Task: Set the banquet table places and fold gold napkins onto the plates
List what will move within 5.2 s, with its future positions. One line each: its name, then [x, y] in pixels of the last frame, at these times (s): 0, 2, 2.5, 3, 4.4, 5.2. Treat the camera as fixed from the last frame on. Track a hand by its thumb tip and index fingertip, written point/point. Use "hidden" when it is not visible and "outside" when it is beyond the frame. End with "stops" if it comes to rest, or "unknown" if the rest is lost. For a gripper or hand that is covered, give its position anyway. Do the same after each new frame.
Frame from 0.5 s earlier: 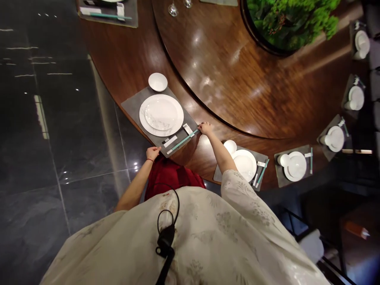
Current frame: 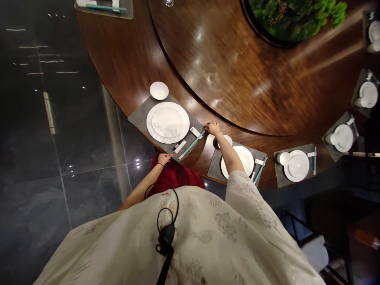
gray placemat with white plates, bowl and chopsticks: [168, 124] [178, 122] stops
gray placemat with white plates, bowl and chopsticks: [104, 6] outside outside outside [125, 48] [125, 30]
right hand: [205, 128]/[206, 129] [150, 24]/[151, 34] [146, 25]/[147, 28] [145, 25]/[148, 31] [161, 74]/[162, 78] outside

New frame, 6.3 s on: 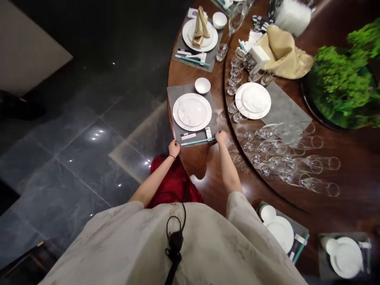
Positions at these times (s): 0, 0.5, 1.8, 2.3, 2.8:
gray placemat with white plates, bowl and chopsticks: [192, 114] [192, 115] [200, 157] [210, 168] [213, 173]
left hand: [178, 144]/[178, 140] [178, 139]/[177, 143] [192, 186]/[189, 189] [206, 200]/[204, 202] [213, 206]/[210, 207]
right hand: [219, 133]/[219, 134] [217, 133]/[218, 134] [229, 170]/[230, 170] [240, 177]/[238, 177] [244, 179]/[243, 179]

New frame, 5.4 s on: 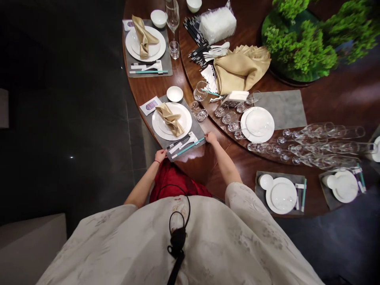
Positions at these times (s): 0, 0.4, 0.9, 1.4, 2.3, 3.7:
gray placemat with plates and folded gold napkin: [172, 123] [181, 141] [200, 160] [204, 162] [206, 163] [215, 163]
clear stemmed wine glass: [199, 95] [199, 95] [199, 95] [199, 95] [199, 95] [236, 140]
small clear glass tumbler: [202, 115] [202, 115] [202, 115] [202, 115] [202, 115] [234, 150]
left hand: [169, 149]/[166, 154] [179, 167]/[175, 173] [203, 186]/[199, 192] [210, 189]/[206, 196] [217, 198]/[210, 200] [230, 146]/[230, 146]
right hand: [205, 137]/[205, 137] [213, 148]/[213, 148] [232, 160]/[231, 159] [237, 162]/[237, 161] [240, 165]/[242, 163] [232, 153]/[236, 145]

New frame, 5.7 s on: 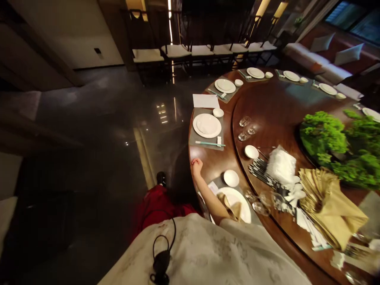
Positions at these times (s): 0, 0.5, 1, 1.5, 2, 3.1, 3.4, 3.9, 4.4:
white printed sheets with blue binder clip: [205, 101] [205, 101] [206, 98] [219, 64] [239, 36] [251, 25] [252, 25] [242, 60] [252, 80]
right hand: [194, 163]/[194, 163] [186, 123]/[187, 122] [200, 104]/[201, 106] [203, 74]/[204, 81] [219, 65]/[219, 72] [225, 62]/[225, 66] [226, 62]/[225, 66] [234, 73]/[234, 79] [243, 90]/[243, 89]

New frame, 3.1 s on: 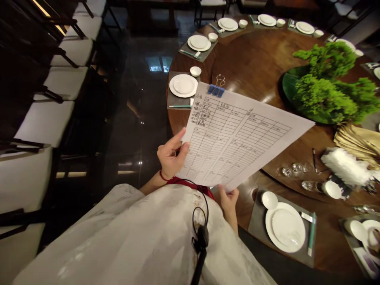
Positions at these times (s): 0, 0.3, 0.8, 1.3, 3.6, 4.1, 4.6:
white printed sheets with blue binder clip: [236, 139] [235, 135] [218, 141] [250, 141] outside hidden hidden
left hand: [189, 145]/[184, 129] [190, 141]/[186, 126] [193, 136]/[186, 124] [169, 131]/[165, 124] unknown
right hand: [218, 184]/[221, 185] [219, 183]/[222, 184] [229, 163]/[228, 161] [240, 148]/[239, 149] [211, 20]/[210, 20] [240, 7]/[240, 9] [253, 20]/[252, 22]

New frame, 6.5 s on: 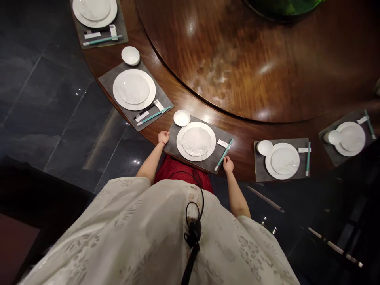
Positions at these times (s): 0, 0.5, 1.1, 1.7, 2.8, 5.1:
gray placemat with white plates, bowl and chopsticks: [197, 142] [195, 141] [196, 142] [197, 148] [197, 143] [210, 153]
left hand: [169, 133]/[169, 137] [167, 133]/[166, 135] [167, 134]/[163, 132] [194, 158]/[186, 152] [168, 140]/[165, 137] [250, 164]/[248, 166]
right hand: [225, 158]/[223, 160] [224, 157]/[222, 159] [223, 156]/[221, 158] [261, 205]/[259, 201] [219, 159]/[219, 160] [308, 171]/[307, 167]

